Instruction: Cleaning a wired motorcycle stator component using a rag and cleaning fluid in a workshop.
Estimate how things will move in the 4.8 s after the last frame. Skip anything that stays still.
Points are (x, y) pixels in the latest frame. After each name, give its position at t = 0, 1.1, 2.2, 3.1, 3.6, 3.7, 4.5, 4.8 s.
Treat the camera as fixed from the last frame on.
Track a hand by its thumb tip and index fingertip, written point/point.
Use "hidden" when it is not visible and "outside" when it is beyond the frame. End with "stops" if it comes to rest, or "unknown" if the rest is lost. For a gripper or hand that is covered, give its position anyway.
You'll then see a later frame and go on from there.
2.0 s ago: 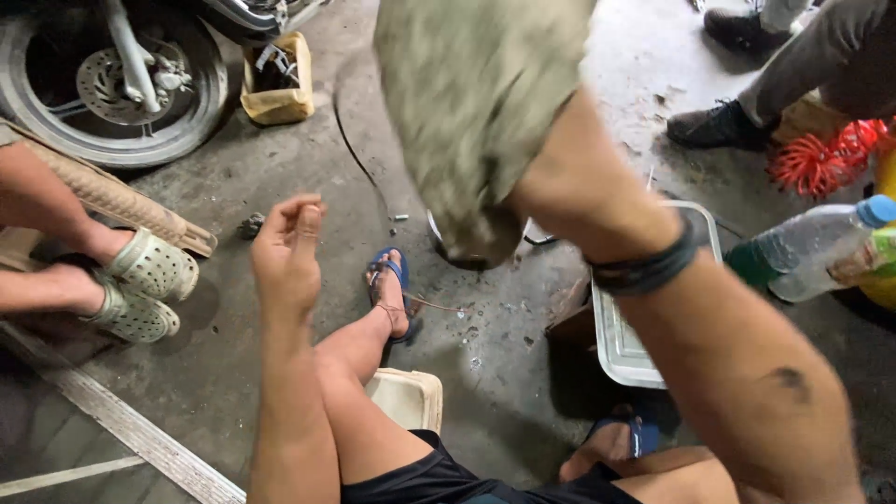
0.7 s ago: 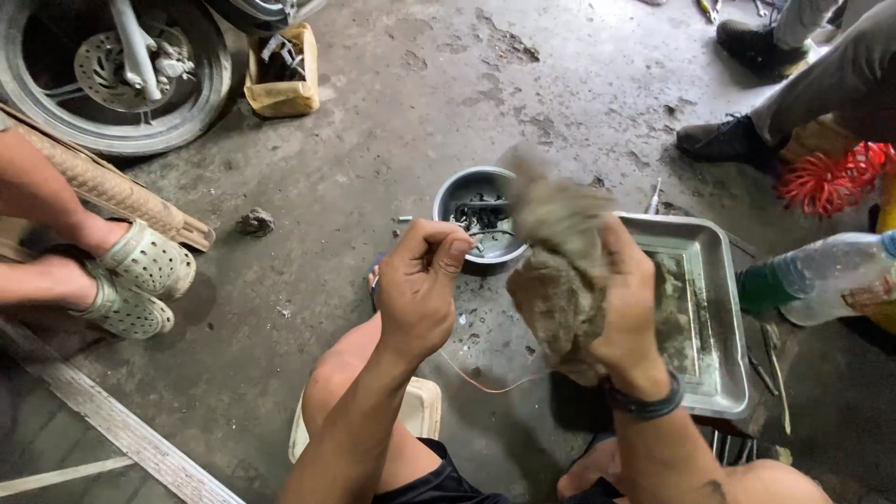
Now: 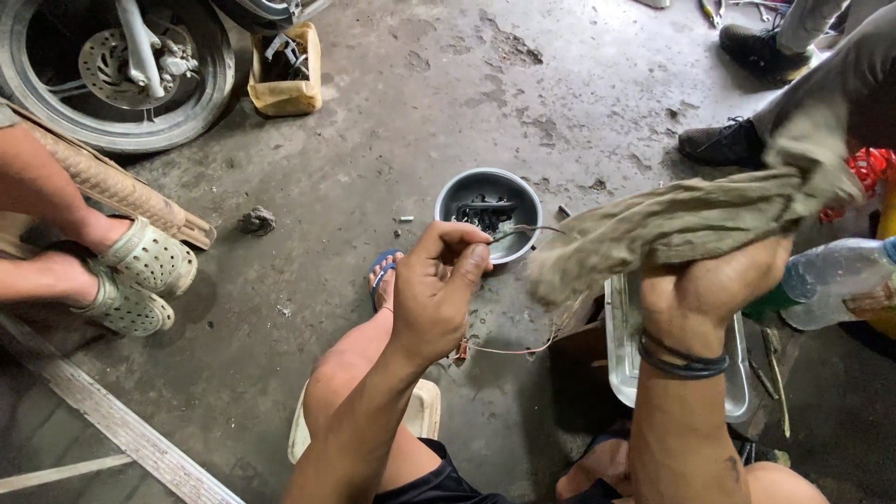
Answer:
dirty olive-gray rag: (693, 217) (500, 295) (487, 219) (362, 186) (141, 222) (179, 190) (514, 234) (496, 254)
copper stator coil with wires: (459, 343) (498, 206) (490, 307) (473, 320) (500, 348) (526, 351) (507, 227) (527, 338)
left hand: (482, 248)/(488, 242) (476, 169)/(476, 155) (484, 217)/(480, 183) (300, 150)/(334, 142) (88, 202)/(104, 179) (169, 155)/(150, 148) (503, 227)/(495, 249) (465, 206)/(482, 251)
right hand: (764, 207)/(747, 187) (478, 236)/(470, 211) (455, 204)/(471, 125) (481, 305)/(466, 313) (516, 296)/(496, 299) (530, 287)/(508, 283) (510, 178)/(507, 155) (506, 266)/(487, 242)

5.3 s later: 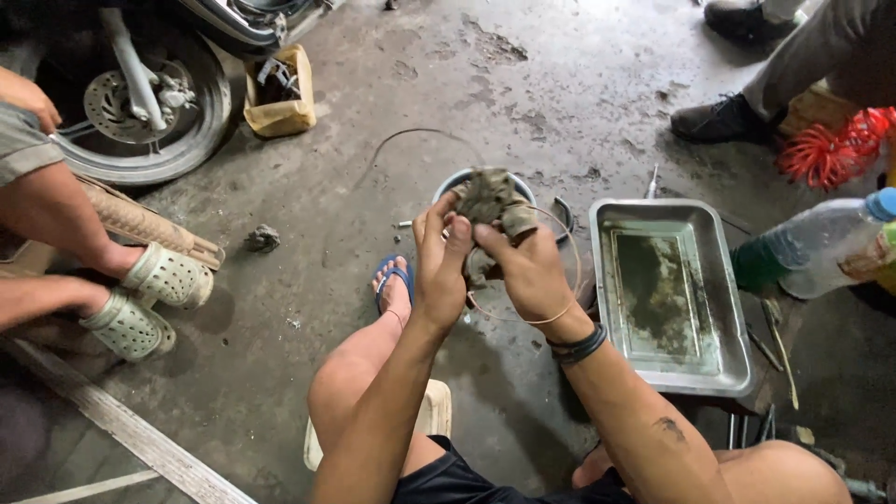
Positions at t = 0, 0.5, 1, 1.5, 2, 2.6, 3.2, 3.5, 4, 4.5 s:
dirty olive-gray rag: (493, 203) (534, 185) (576, 206) (664, 234) (494, 274) (461, 292) (476, 279) (475, 271) (541, 288) (547, 287)
copper stator coil with wires: (483, 280) (489, 274) (467, 277) (456, 261) (460, 271) (463, 271) (471, 259) (475, 293) (464, 281) (483, 283)
left hand: (462, 221)/(456, 196) (474, 249)/(457, 221) (484, 263)/(460, 241) (465, 265)/(448, 245) (470, 279)/(460, 251) (465, 286)/(472, 259) (474, 283)/(484, 254) (487, 285)/(478, 255) (484, 289)/(474, 256) (486, 294)/(479, 253)
right hand: (479, 227)/(485, 233) (533, 180)/(542, 182) (590, 209)/(588, 195) (696, 216)/(681, 202) (514, 272)/(508, 264) (483, 265)/(483, 262) (496, 263)/(496, 255) (502, 240)/(500, 238) (528, 264)/(514, 273) (545, 266)/(540, 279)

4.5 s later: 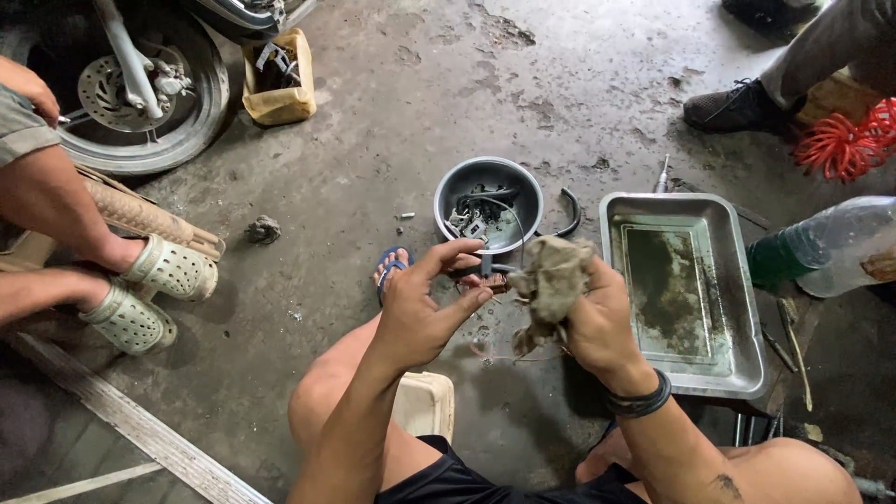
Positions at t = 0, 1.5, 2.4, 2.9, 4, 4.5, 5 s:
dirty olive-gray rag: (553, 284) (555, 286) (568, 255) (570, 278) (528, 261) (474, 313) (498, 337)
copper stator coil with wires: (486, 280) (506, 287) (499, 294) (481, 322) (505, 259) (445, 325) (457, 352)
left hand: (490, 292)/(482, 249) (503, 292)/(493, 289) (500, 291)/(506, 270) (479, 279)/(474, 253) (506, 251)/(519, 228) unknown
right hand: (551, 263)/(546, 275) (556, 280)/(545, 266) (528, 286)/(522, 289) (537, 279)/(538, 279) (541, 267)/(493, 229) (499, 308)/(465, 286) (525, 334)/(493, 318)

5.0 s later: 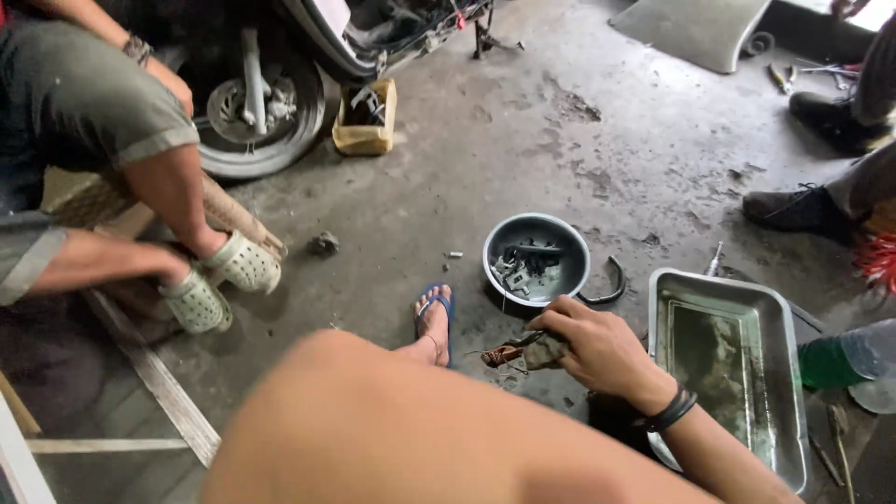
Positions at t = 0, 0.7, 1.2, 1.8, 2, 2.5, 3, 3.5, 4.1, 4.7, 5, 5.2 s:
dirty olive-gray rag: (543, 350) (631, 329) (697, 325) (609, 338) (637, 358) (654, 365) (633, 352) (652, 324) (614, 367) (602, 370) (617, 384) (617, 348)
copper stator coil with wires: (501, 356) (596, 317) (575, 301) (573, 347) (577, 348) (582, 344) (577, 339) (577, 323) (601, 340) (585, 330) (579, 345) (555, 324)
left hand: outside/(882, 487) (594, 327)/(587, 324) (571, 309)/(567, 325) (577, 310)/(578, 334) (586, 317)/(584, 336) (583, 312)/(590, 316) (584, 322)/(591, 298) (575, 316)/(571, 296) (587, 335)/(592, 334) (581, 332)/(584, 334) (568, 324)/(563, 312) (539, 294)/(523, 269)
right hand: (570, 353)/(542, 331) (625, 331)/(626, 284) (693, 310)/(697, 268) (620, 335)/(612, 323) (615, 336)/(631, 364) (642, 323)/(628, 318) (622, 310)/(603, 341) (628, 307)/(652, 292) (610, 329)/(605, 350) (600, 342)/(601, 335) (607, 334)/(604, 338) (601, 349)/(593, 337)

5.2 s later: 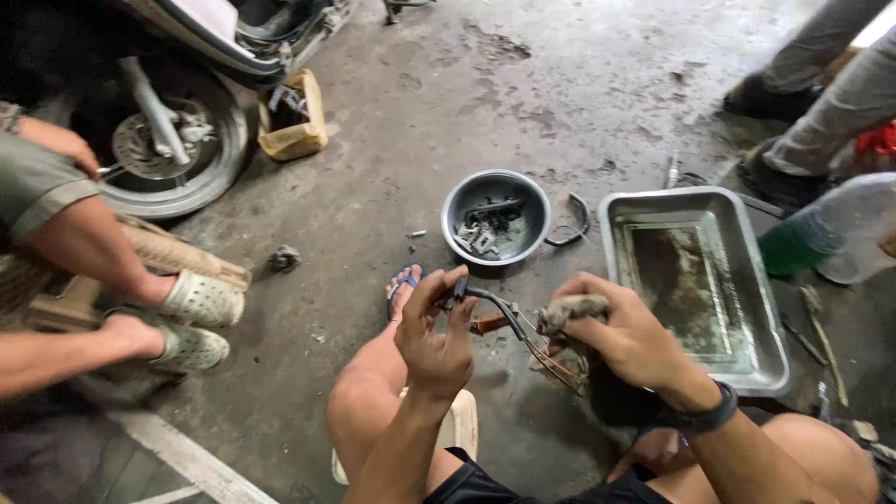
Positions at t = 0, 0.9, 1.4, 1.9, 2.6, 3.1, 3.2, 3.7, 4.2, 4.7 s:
dirty olive-gray rag: (567, 322) (489, 309) (515, 328) (547, 318) (536, 353) (553, 366) (556, 368) (562, 329) (597, 355) (629, 377)
copper stator coil with wires: (493, 321) (450, 295) (494, 351) (497, 350) (496, 360) (501, 376) (504, 374) (534, 355) (520, 326) (476, 310)
left hand: (470, 294)/(444, 275) (451, 291)/(452, 274) (484, 306)/(480, 298) (491, 307)/(492, 300) (486, 310)/(484, 296) (512, 333)/(507, 322) (514, 336)/(509, 324) (530, 338)/(526, 321) (511, 321)/(509, 303) (466, 284)/(452, 271)
right hand: (552, 329)/(542, 318) (499, 304)/(500, 280) (513, 297)/(506, 296) (563, 261)/(545, 251) (531, 312)/(527, 303) (530, 320)/(541, 319) (531, 322)/(540, 318) (579, 314)/(545, 301) (555, 385)/(543, 375) (601, 354)/(573, 300)

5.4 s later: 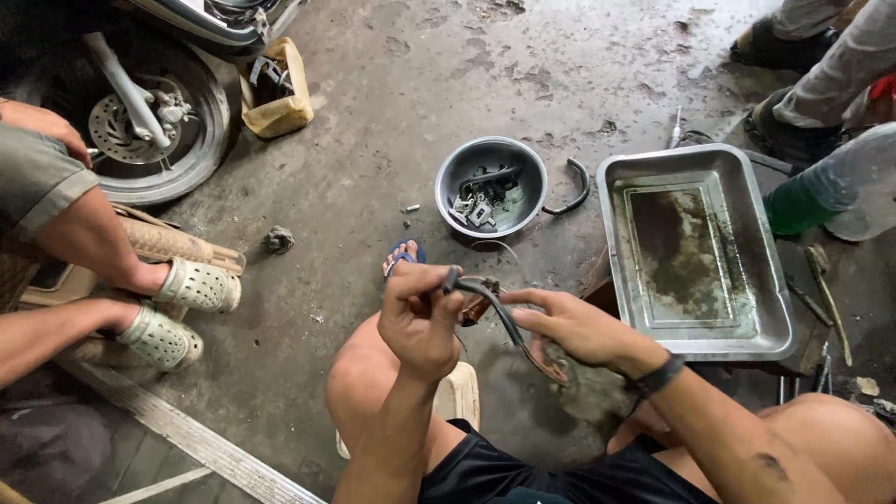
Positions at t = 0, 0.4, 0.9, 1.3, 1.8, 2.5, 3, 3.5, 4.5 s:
dirty olive-gray rag: (588, 389) (542, 360) (556, 357) (561, 354) (559, 356) (561, 355) (562, 358) (558, 354) outside
copper stator coil with wires: (479, 305) (510, 299) (527, 300) (533, 298) (532, 302) (534, 304) (533, 314) (525, 305) (426, 258)
left hand: (459, 290)/(440, 276) (450, 396)/(490, 367) (509, 322)/(505, 285) (508, 327)/(508, 281) (511, 327)/(508, 282) (525, 340)/(514, 284) (526, 342)/(514, 291) (526, 330)/(509, 283) (432, 276)/(405, 247)
right hand: (522, 313)/(500, 302) (515, 319)/(499, 284) (524, 331)/(513, 284) (531, 330)/(522, 278) (528, 334)/(520, 279) (531, 338)/(520, 279) (530, 345)/(516, 285) (522, 339)/(512, 272) outside

